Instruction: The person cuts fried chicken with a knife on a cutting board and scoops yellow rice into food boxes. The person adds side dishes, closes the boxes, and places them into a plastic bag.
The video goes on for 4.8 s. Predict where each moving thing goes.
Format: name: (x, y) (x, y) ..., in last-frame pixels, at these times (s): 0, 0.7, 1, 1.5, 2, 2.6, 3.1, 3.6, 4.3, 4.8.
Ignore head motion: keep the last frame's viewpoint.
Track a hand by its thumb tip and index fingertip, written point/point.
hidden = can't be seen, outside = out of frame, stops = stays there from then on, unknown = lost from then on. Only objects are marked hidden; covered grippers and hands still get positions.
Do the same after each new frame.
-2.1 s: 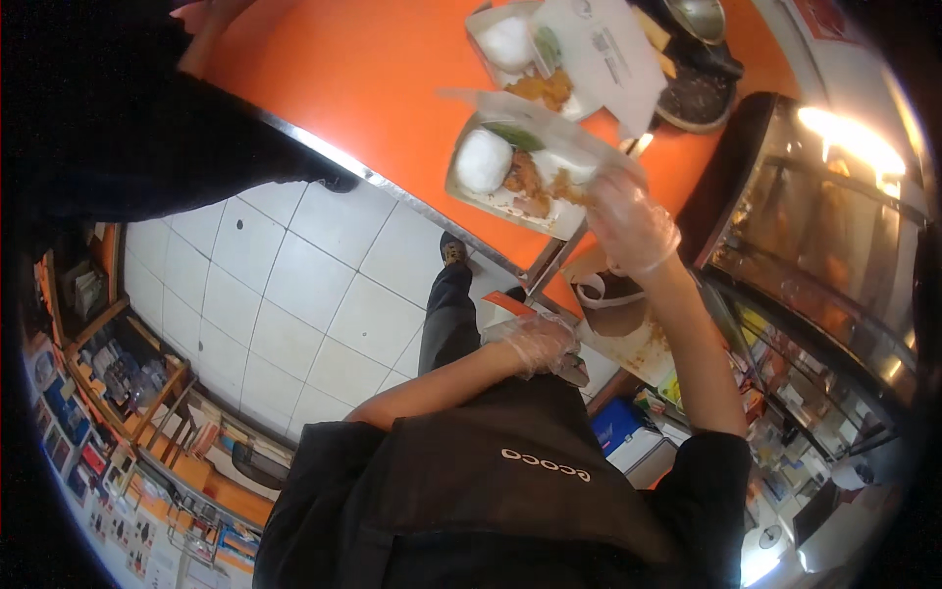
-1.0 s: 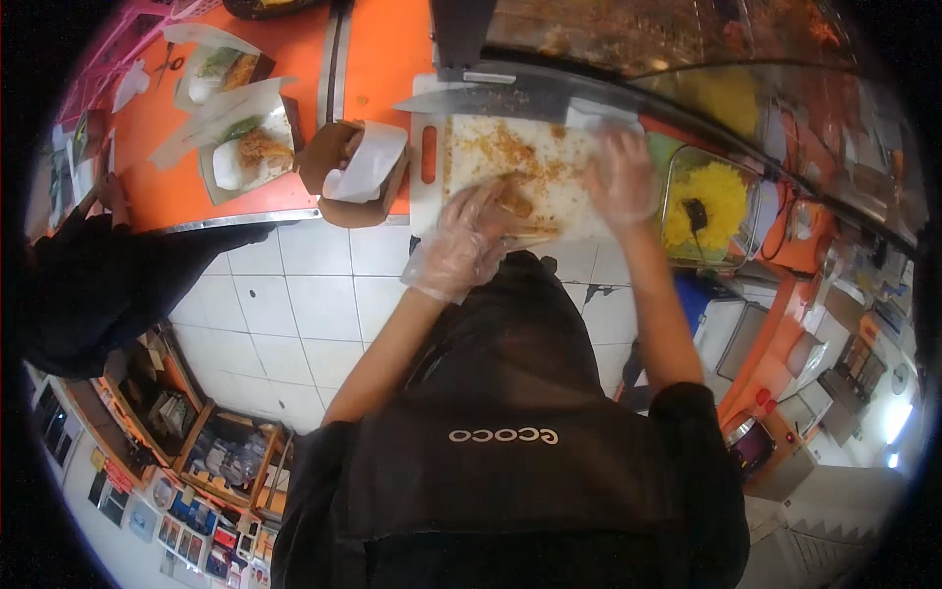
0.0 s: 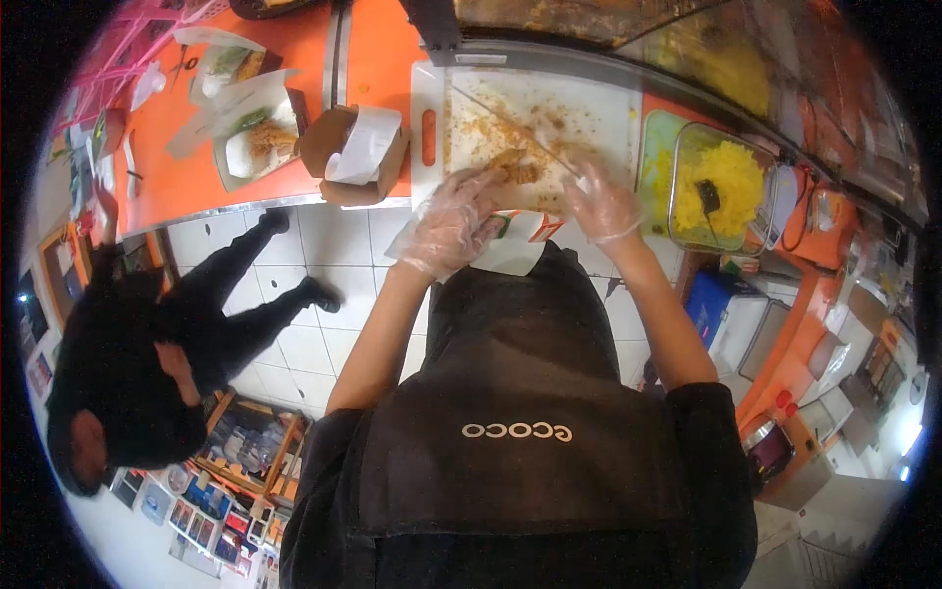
open meal box with rice and chopped chicken: (261, 147) (261, 147) (261, 147) (261, 147) (261, 147) (261, 147) (261, 147) (261, 147) (261, 147) (278, 125)
small white, orange and green carton: (515, 240) (532, 245) (523, 247) (516, 243) (510, 238) (501, 234) (489, 239) (480, 270) (320, 263) (299, 213)
large white-handled knife: (527, 135) (535, 175) (499, 177) (499, 166) (501, 159) (499, 157) (496, 138) (518, 93) stops
piece of fried chicken: (511, 165) (513, 179) (508, 177) (510, 177) (506, 175) (509, 174) (503, 176) (497, 185) (278, 113) (289, 115)
left hand: (493, 222)/(495, 201) (513, 235)/(512, 213) (505, 233)/(508, 217) (501, 224)/(503, 196) (493, 220)/(493, 180) (487, 213)/(484, 172) (468, 219)/(464, 180) (450, 263)/(454, 245) (306, 267)/(309, 257) (284, 214)/(280, 209)
right hand: (569, 187)/(581, 160) (574, 227)/(574, 200) (554, 239)/(555, 211) (550, 232)/(551, 201) (548, 231)/(549, 201) (536, 220)/(541, 208) (536, 192)/(535, 172) (506, 202)/(508, 156) (283, 126)/(271, 99) (277, 142)/(281, 134)

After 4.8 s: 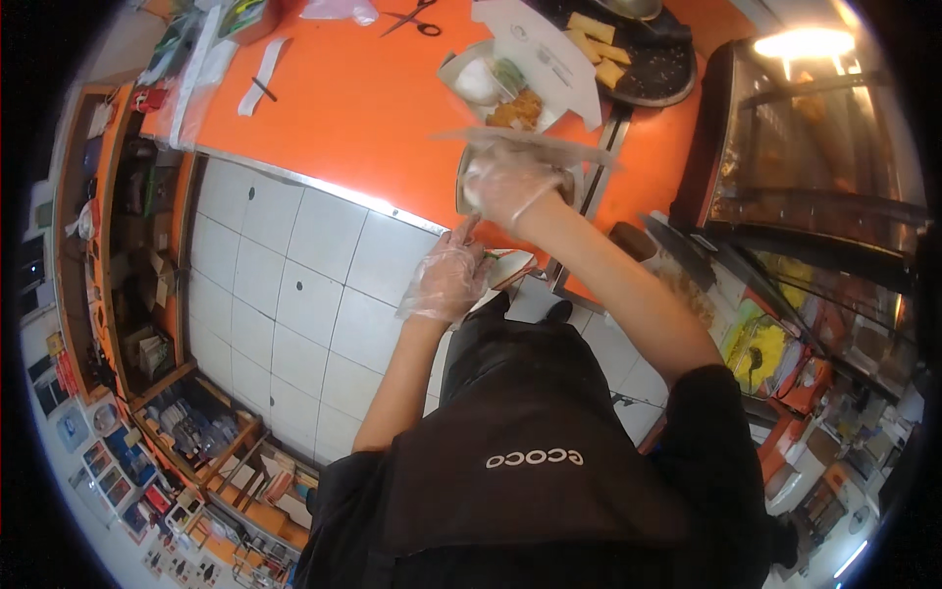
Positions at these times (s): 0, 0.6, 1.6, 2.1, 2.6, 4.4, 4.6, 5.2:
open meal box with rice and chopped chicken: (515, 177) (544, 199) stops
small white, orange and green carton: (500, 272) (499, 279) (599, 374) (616, 368) (585, 362) (610, 369) (655, 385) (688, 396)
black serving scoop: (752, 361) hidden (750, 356) (734, 356) (765, 345) (761, 362) (745, 346) (733, 348)
left hand: (483, 265)/(476, 256) (480, 269)/(475, 256) (594, 359)/(597, 336) (612, 354)/(616, 335) (574, 348)/(574, 338) (601, 355)/(608, 344) (654, 375)/(658, 365) (703, 385)/(700, 374)
right hand: (503, 190)/(503, 183) (723, 256)/(718, 238) (744, 372)/(744, 368) (736, 368)/(730, 369) (761, 367)/(758, 359) (750, 380)/(755, 375) (739, 369)/(740, 364) (733, 364)/(729, 358)

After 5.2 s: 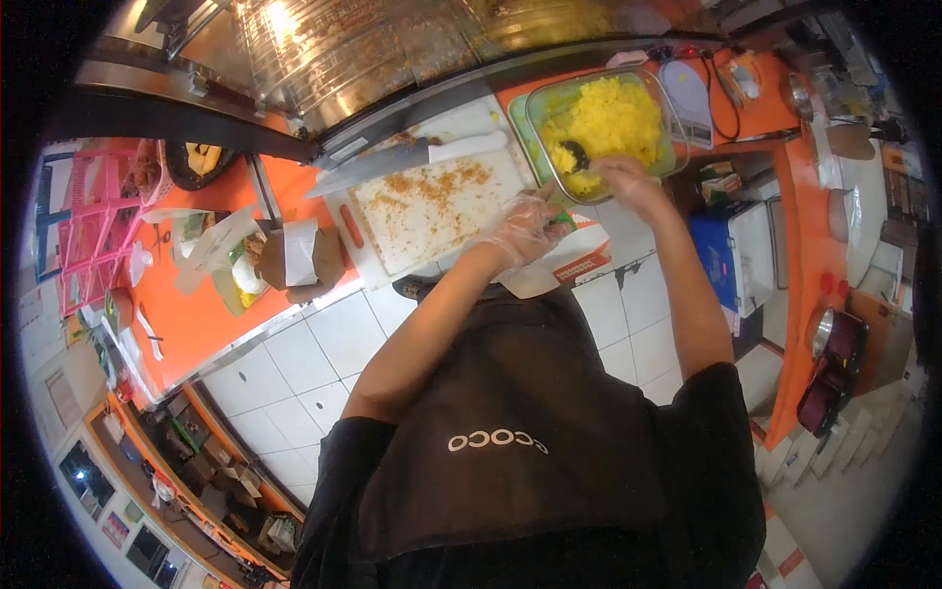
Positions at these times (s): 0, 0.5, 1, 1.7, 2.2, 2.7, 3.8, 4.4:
small white, orange and green carton: (562, 255) (558, 257) (544, 253) (209, 385) (211, 275) (207, 305) (287, 379) (387, 340)
black serving scoop: (574, 156) (563, 143) (602, 138) (183, 235) (168, 214) (187, 234) (486, 98) (572, 138)
left hand: (564, 230)/(558, 219) (564, 234)/(561, 223) (537, 234)/(539, 219) (196, 377)/(190, 355) (190, 254)/(199, 243) (189, 288)/(192, 271) (272, 364)/(272, 352) (377, 320)/(378, 299)
right hand: (600, 168)/(594, 166) (588, 167)/(581, 162) (629, 153)/(624, 155) (197, 231)/(201, 229) (175, 211)/(180, 207) (201, 219)/(189, 218) (526, 130)/(527, 114) (593, 166)/(592, 165)

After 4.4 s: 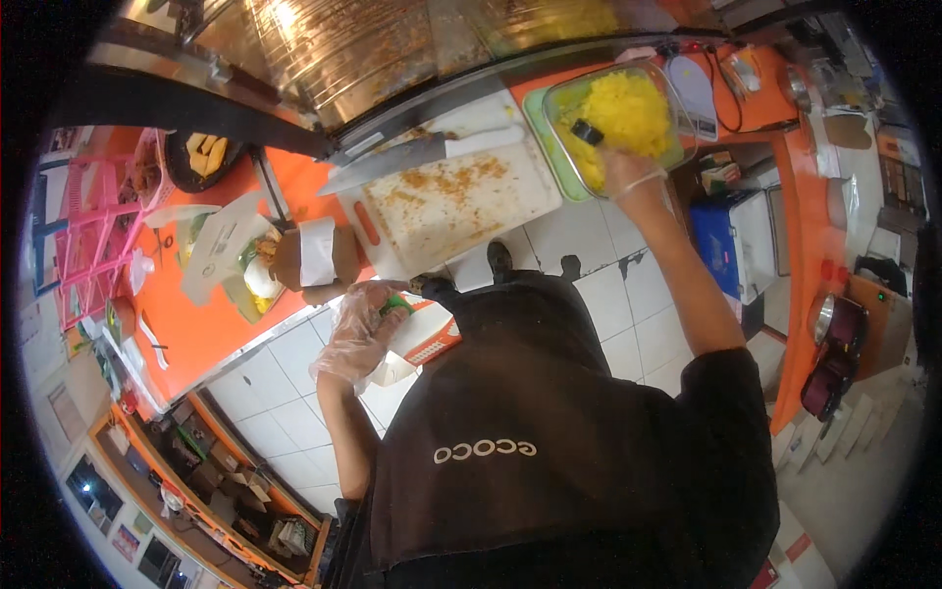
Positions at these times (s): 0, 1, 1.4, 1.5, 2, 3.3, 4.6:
open meal box with rice and chopped chicken: (259, 277) (259, 277) (259, 277) (259, 277) (259, 277) (259, 277) (193, 309)
small white, orange and green carton: (412, 336) (409, 335) (403, 336) (398, 336) (341, 375) (265, 371) (231, 368)
black serving scoop: (587, 133) (582, 135) (591, 155) (596, 150) (593, 94) (622, 120) (593, 164)
left hand: (401, 316)/(401, 294) (391, 315)/(389, 295) (382, 314)/(382, 300) (376, 314)/(376, 300) (319, 360)/(316, 342) (246, 351)/(247, 340) (215, 347)/(220, 348)
right hand: (609, 160)/(607, 159) (615, 159)/(604, 152) (617, 162)/(613, 167) (623, 159)/(619, 163) (632, 126)/(624, 124) (648, 151)/(641, 151) (205, 263)/(196, 235)

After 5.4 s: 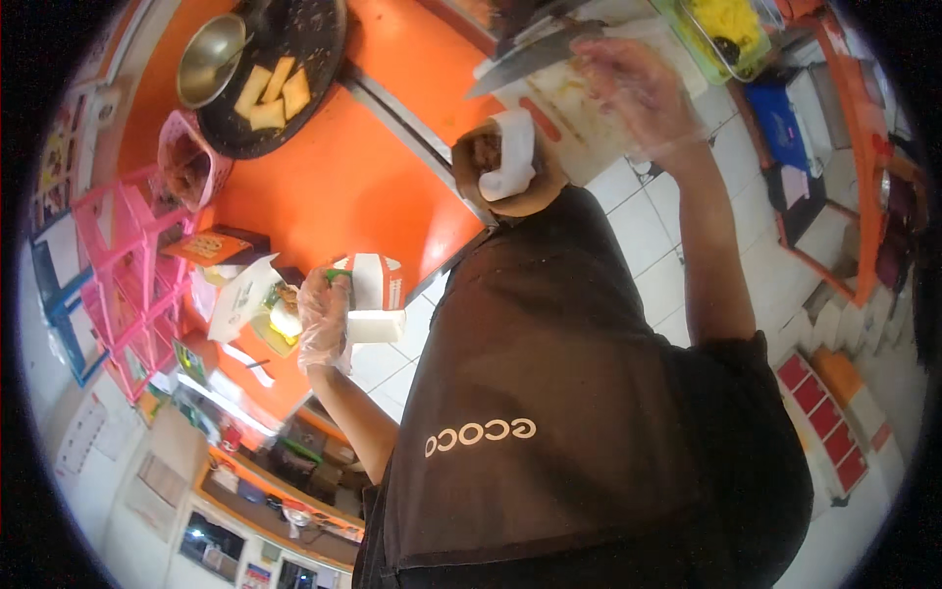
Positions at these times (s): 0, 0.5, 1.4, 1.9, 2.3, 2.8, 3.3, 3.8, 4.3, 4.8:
small white, orange and green carton: (371, 297) (342, 212) (346, 204) (339, 202) (334, 200) (297, 220) (299, 223) (296, 224) (299, 226) (304, 225)
golden rectangular fried pastry: (252, 90) (252, 90) (252, 90) (252, 90) (252, 90) (252, 90) (254, 99) (234, 127) (339, 219) (339, 219)
golden rectangular fried pastry: (266, 115) (266, 115) (266, 115) (266, 115) (266, 115) (266, 115) (266, 115) (266, 115) (266, 115) (277, 86)
left hand: (344, 279)/(345, 271) (288, 245)/(277, 253) (304, 252)/(292, 252) (323, 240)/(309, 242) (331, 230)/(311, 228) (326, 234)/(319, 230) (340, 227)/(333, 221) (337, 227)/(332, 221) (339, 228)/(336, 224) (344, 227)/(338, 226)
right hand: (596, 75)/(583, 52) (627, 89)/(613, 72) (628, 82)/(617, 65) (594, 65)/(577, 47) (557, 60)/(547, 41) (294, 70)/(287, 65) (268, 84)/(255, 80) (241, 106)/(233, 108) (309, 150)/(313, 136) (264, 105)/(271, 92)

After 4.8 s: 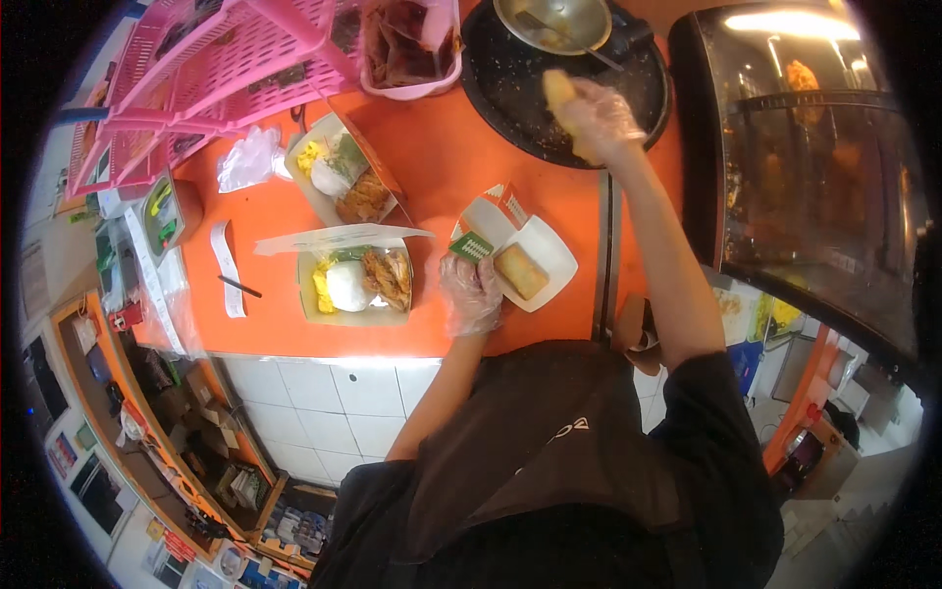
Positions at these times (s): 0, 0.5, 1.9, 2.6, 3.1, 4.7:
small white, orange and green carton: (512, 249) (517, 248) (547, 209) stops
brown carton with paper receipt: (637, 331) (637, 331) (590, 289) (548, 258) stops
golden rectangular fried pastry: (559, 94) (574, 117) (516, 239) hidden hidden hidden
sliding glass door of food warmer: hidden hidden hidden (852, 248) (860, 254) (870, 296)
left hand: (488, 257)/(481, 251) (490, 256)/(483, 251) (477, 274)/(440, 257) (727, 346)/(734, 335) (719, 362)/(727, 355) unknown
right hand: (552, 102)/(550, 93) (609, 107)/(585, 103) (619, 322)/(624, 283) (809, 314)/(808, 303) (860, 277)/(866, 267) (903, 356)/(910, 358)

